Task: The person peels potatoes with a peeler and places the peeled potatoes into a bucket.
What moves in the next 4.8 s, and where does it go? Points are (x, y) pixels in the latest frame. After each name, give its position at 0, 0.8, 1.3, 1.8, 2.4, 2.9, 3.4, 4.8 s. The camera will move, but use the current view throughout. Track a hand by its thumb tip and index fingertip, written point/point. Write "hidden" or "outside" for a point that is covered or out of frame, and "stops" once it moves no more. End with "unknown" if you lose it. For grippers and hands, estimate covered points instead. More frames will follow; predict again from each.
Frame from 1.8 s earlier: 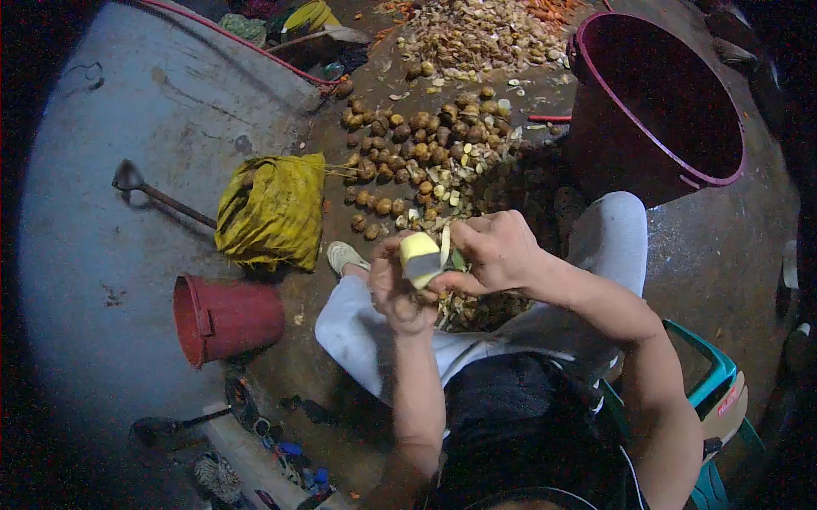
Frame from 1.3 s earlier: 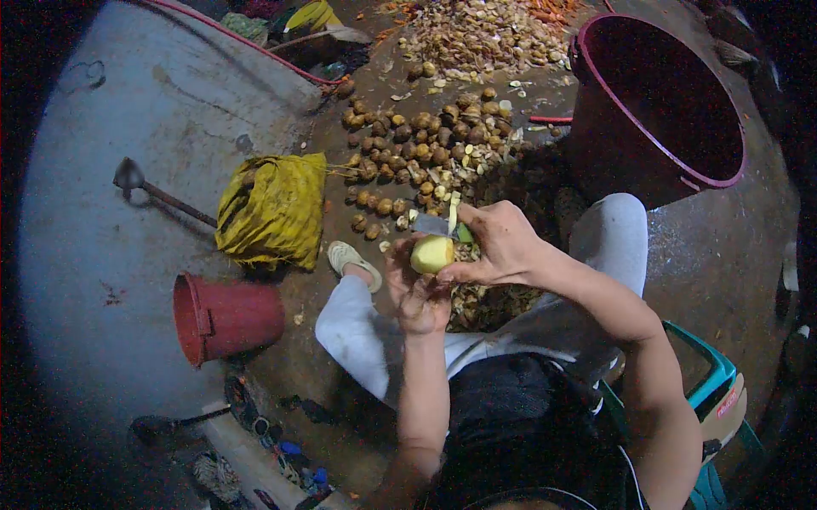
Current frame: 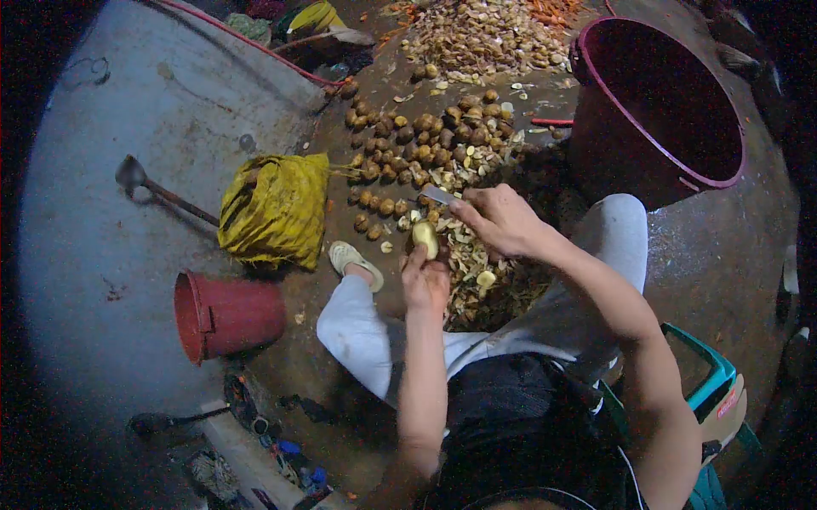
peeled pale yellow potato: (425, 238) (654, 60) hidden hidden hidden hidden hidden hidden
green-handled knife: (446, 199) (516, 176) hidden hidden (393, 152) (403, 148) (413, 145) hidden
left hand: (419, 246)/(418, 230) (477, 136)/(479, 121) (398, 251)/(396, 248) (414, 229)/(414, 227) (393, 209)/(393, 207) (389, 207)/(391, 204) (396, 207)/(394, 206) (391, 209)/(379, 212)
right hand: (451, 205)/(474, 221) (516, 196)/(528, 193) (489, 233)/(493, 231) (458, 201)/(454, 197) (399, 172)/(394, 169) (366, 135)/(369, 136) (410, 153)/(412, 139) (488, 231)/(493, 217)

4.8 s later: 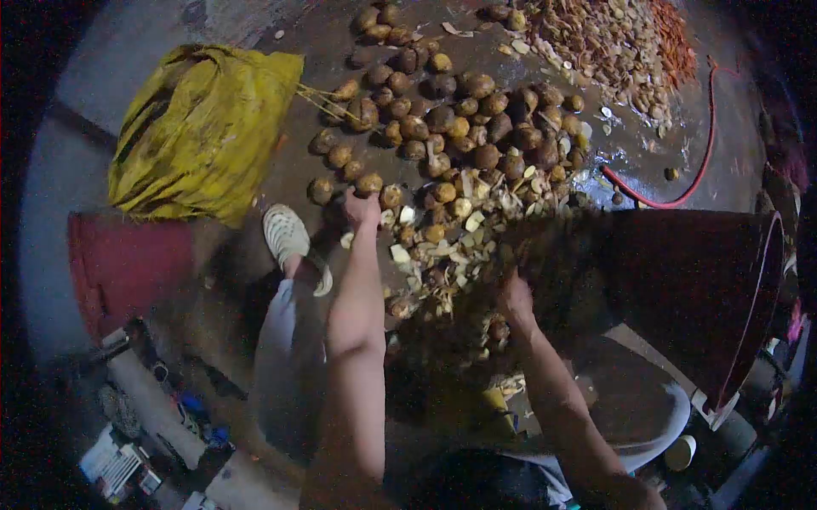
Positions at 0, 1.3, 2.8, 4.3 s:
green-handled knife: hidden (577, 465) (673, 416) (672, 382)
Y-shaped peeler: hidden hidden (589, 452) (608, 421)
round potato: (369, 185) outside (563, 502) (560, 499)
left hand: (375, 192)/(354, 186) outside/(580, 500) outside/(582, 460) outside/(560, 464)
right hand: (499, 286)/(511, 268) (591, 464)/(602, 455) (658, 435)/(654, 406) (651, 402)/(668, 377)

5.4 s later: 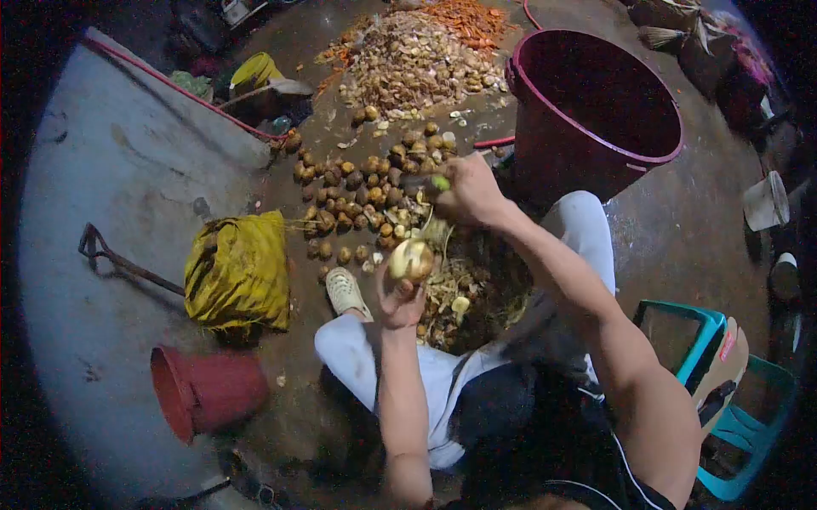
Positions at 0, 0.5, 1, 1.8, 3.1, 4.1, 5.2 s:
green-handled knife: (433, 182) (441, 172) (444, 164) (431, 190) (458, 159) (450, 165) (411, 240)
Y-shaped peeler: (434, 229) (436, 227) (443, 216) (422, 241) (441, 218) (439, 221) hidden
round potato: (411, 261) (406, 259) (409, 259) (415, 258) (394, 253) (392, 258) (383, 261)
left hand: (402, 282)/(394, 252) (396, 285)/(400, 241) (396, 283)/(399, 247) (409, 279)/(399, 241) (400, 265)/(387, 236) (380, 278)/(387, 246) (394, 277)/(364, 254)
right hand: (435, 196)/(437, 178) (435, 190)/(436, 175) (451, 184)/(450, 167) (439, 196)/(433, 172) (448, 183)/(450, 157) (442, 186)/(448, 169) (421, 251)/(438, 238)

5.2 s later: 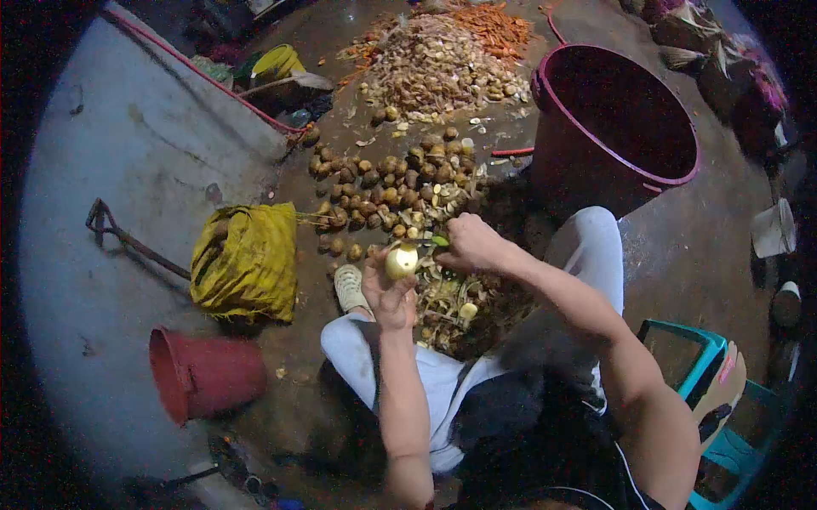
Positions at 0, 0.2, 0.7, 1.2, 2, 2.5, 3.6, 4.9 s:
green-handled knife: (430, 242) (424, 268) (467, 191) (466, 173) (460, 193) (487, 167) (657, 177) (558, 152)
Y-shaped peeler: hidden hidden (458, 246) (456, 228) (446, 242) (463, 228) (648, 211) (568, 178)
round potato: (402, 261) (403, 259) (407, 263) (438, 279) (429, 264) (420, 269) (604, 133) hidden
large maroon bucket: (608, 134) (608, 134) (608, 134) (608, 134) (608, 134) (608, 134) (634, 126) (539, 105)
left hand: (412, 278)/(383, 253) (415, 278)/(385, 254) (424, 279)/(394, 252) (450, 302)/(426, 260) (413, 284)/(416, 254) (389, 275)/(421, 247) (610, 142)/(603, 118) (443, 228)/(435, 235)
right hand: (440, 255)/(456, 243) (447, 262)/(454, 253) (458, 213)/(467, 199) (461, 191)/(462, 173) (458, 203)/(454, 183) (481, 171)/(489, 172) (649, 156)/(643, 161) (556, 141)/(569, 148)

